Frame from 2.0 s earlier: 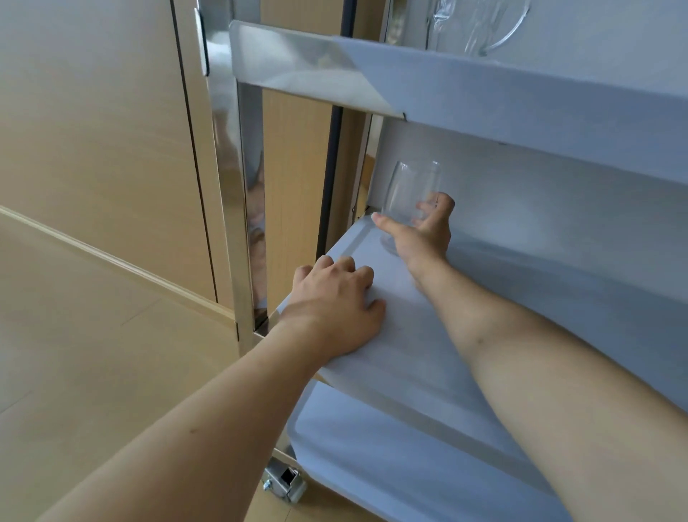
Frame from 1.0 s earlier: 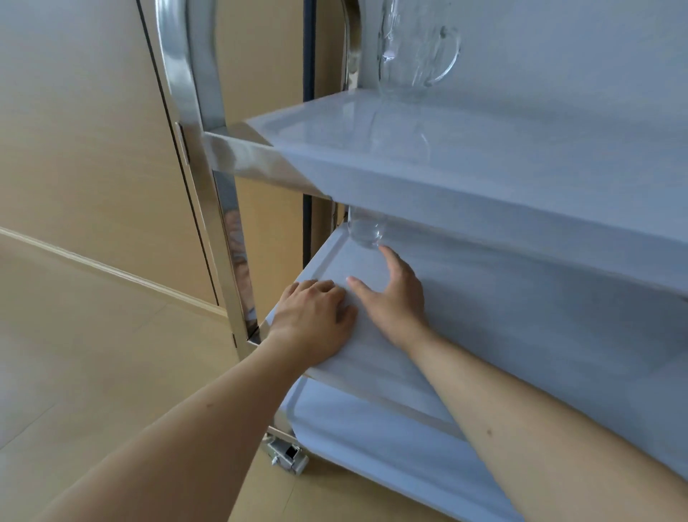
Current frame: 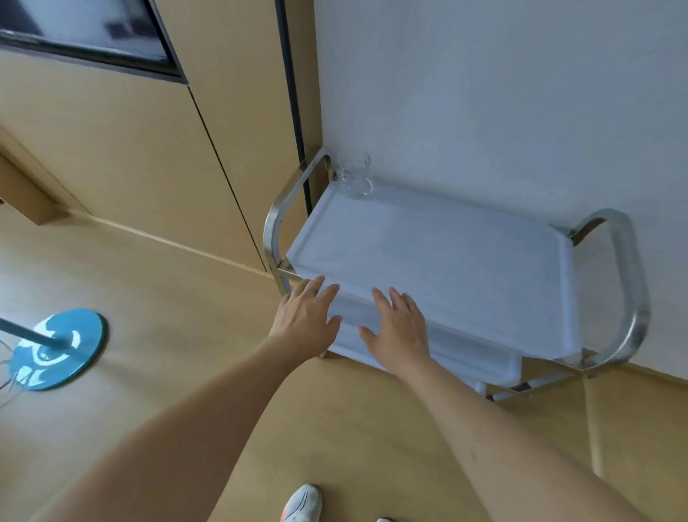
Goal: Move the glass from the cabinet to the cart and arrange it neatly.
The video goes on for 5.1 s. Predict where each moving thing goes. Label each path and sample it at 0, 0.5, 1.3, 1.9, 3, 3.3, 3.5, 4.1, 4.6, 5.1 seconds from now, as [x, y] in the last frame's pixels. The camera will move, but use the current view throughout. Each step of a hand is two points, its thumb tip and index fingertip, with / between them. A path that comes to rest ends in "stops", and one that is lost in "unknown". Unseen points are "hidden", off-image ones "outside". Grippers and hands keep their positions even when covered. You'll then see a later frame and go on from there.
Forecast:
left hand: [339, 311]/[333, 279] [574, 307]/[590, 259] unknown
right hand: [360, 322]/[378, 284] [602, 351]/[677, 320] unknown

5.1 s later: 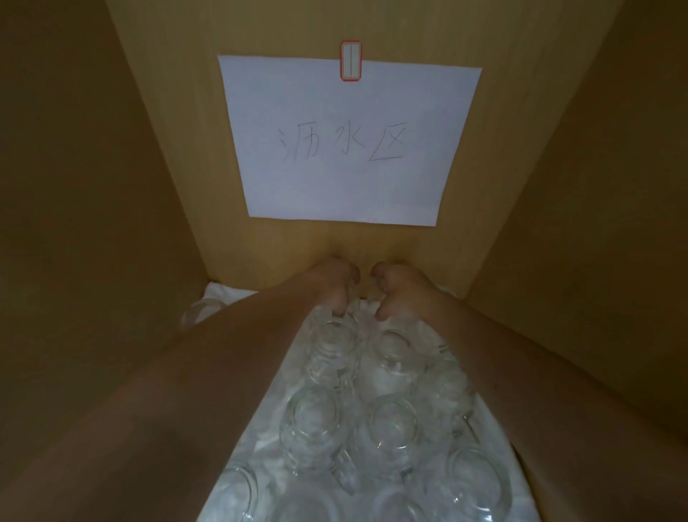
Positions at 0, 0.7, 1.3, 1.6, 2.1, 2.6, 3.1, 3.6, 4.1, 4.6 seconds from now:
dimpled glass mug with handle: [346, 301] [330, 280] outside hidden hidden hidden hidden hidden hidden hidden
tall clear glass tumbler: [376, 296] [405, 273] outside hidden hidden hidden hidden hidden hidden hidden
left hand: [336, 317]/[356, 280] [326, 294]/[345, 236] outside/[30, 414] unknown
right hand: [379, 321]/[374, 278] [396, 294]/[402, 235] outside/[604, 515] unknown

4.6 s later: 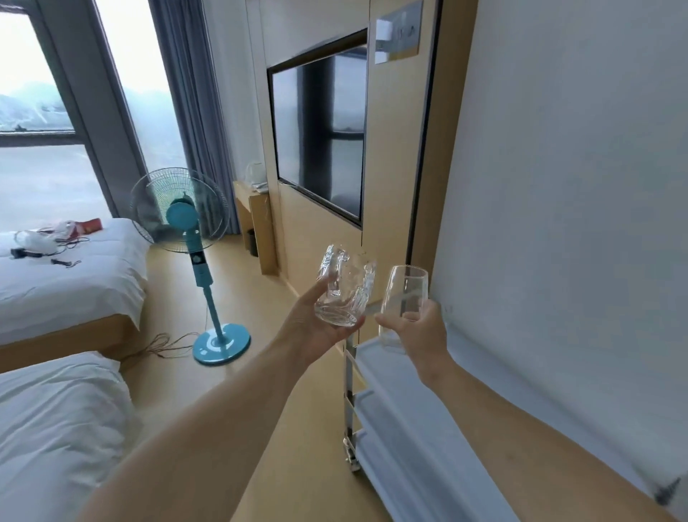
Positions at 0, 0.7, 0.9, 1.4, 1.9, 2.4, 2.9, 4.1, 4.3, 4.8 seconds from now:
dimpled glass mug with handle: [345, 285] [417, 301] [434, 316] [460, 346] [472, 350] [466, 341] stops
tall clear glass tumbler: [403, 305] [460, 314] [475, 322] [494, 358] [505, 363] [500, 357] [493, 354] [441, 343] [422, 357] [372, 401]
left hand: [342, 279]/[350, 285] [422, 296]/[418, 286] [442, 312]/[432, 290] [457, 348]/[458, 318] [467, 349]/[479, 323] [466, 346]/[471, 315] [463, 346]/[469, 313] [412, 323]/[415, 299] [390, 340]/[395, 312] [345, 388]/[351, 359]
right hand: [376, 314]/[412, 303] [436, 316]/[476, 313] [451, 321]/[489, 318] [474, 352]/[508, 358] [480, 359]/[516, 366] [476, 354]/[511, 358] [469, 352]/[504, 355] [413, 344]/[452, 343] [393, 360]/[434, 355] [346, 404]/[383, 396]

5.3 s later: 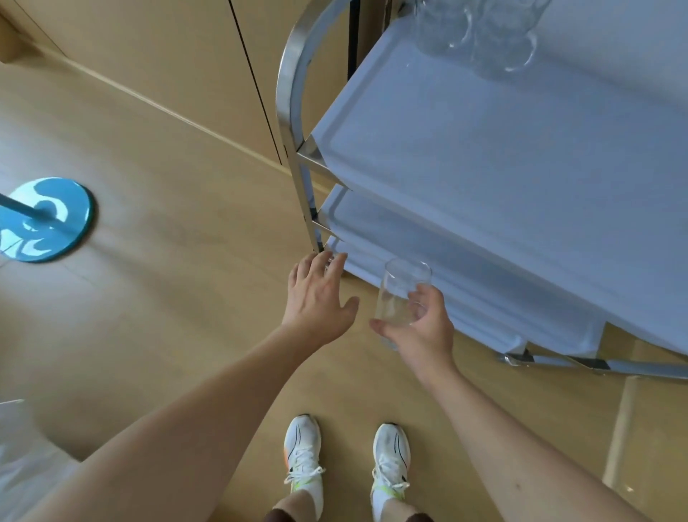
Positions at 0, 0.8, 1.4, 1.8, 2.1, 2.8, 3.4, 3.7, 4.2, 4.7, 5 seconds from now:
tall clear glass tumbler: [402, 301] [423, 241] [439, 205] [434, 156] [434, 139] [430, 133] hidden hidden hidden hidden hidden
left hand: [356, 296]/[339, 254] [390, 233]/[383, 208] [398, 212]/[387, 199] [397, 210]/[389, 195] [397, 209]/[389, 195] [398, 207]/[388, 194] [391, 229]/[383, 214] [401, 261]/[393, 236] [538, 259]/[539, 202] unknown
right hand: [367, 320]/[411, 283] [394, 250]/[430, 228] [407, 213]/[449, 193] [406, 165]/[445, 145] [405, 149]/[445, 129] [407, 155]/[448, 138] [401, 235]/[419, 217] [412, 278]/[432, 252] [561, 323]/[610, 265] unknown

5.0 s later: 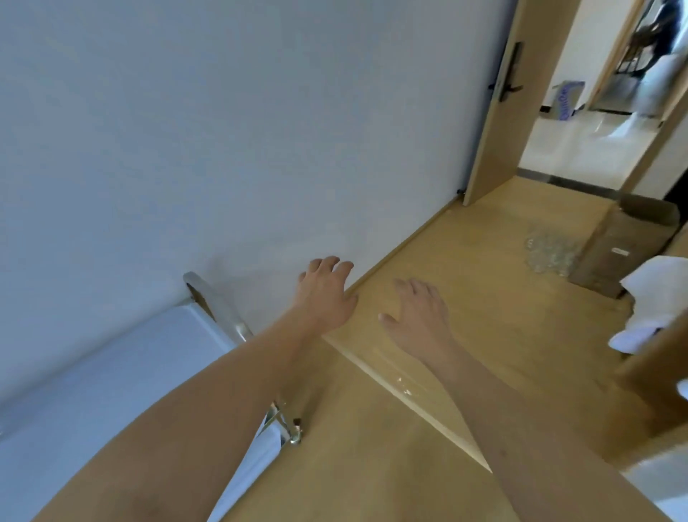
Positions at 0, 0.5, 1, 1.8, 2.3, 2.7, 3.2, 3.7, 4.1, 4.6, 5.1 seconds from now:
left hand: [354, 290]/[348, 262] [470, 253]/[467, 230] [512, 202]/[517, 186] [649, 176]/[663, 162] outside outside outside outside outside outside outside
right hand: [384, 314]/[396, 285] [487, 275]/[507, 253] [524, 217]/[549, 206] [653, 191]/[684, 185] outside outside outside outside outside outside outside

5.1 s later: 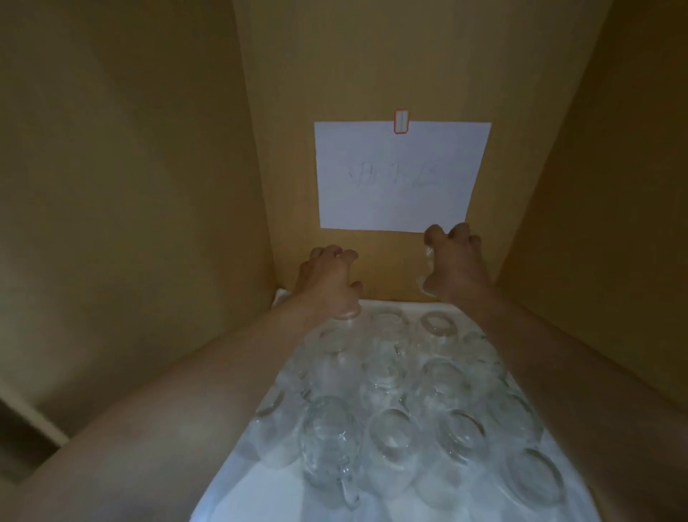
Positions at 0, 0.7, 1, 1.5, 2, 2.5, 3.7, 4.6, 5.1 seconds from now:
dimpled glass mug with handle: [435, 271] [351, 257] [351, 258] [344, 263] [365, 254] [404, 284] outside hidden hidden
tall clear glass tumbler: [288, 309] [289, 306] [289, 305] [291, 296] [277, 264] [299, 238] hidden hidden hidden
left hand: [360, 282]/[353, 252] [300, 318]/[307, 292] [301, 329]/[309, 293] [300, 316]/[300, 270] [298, 283]/[272, 244] [329, 257]/[265, 232] unknown
right hand: [432, 281]/[429, 245] [348, 278]/[351, 228] [345, 276]/[350, 230] [334, 280]/[344, 240] [344, 260]/[384, 215] [404, 277]/[444, 282] unknown

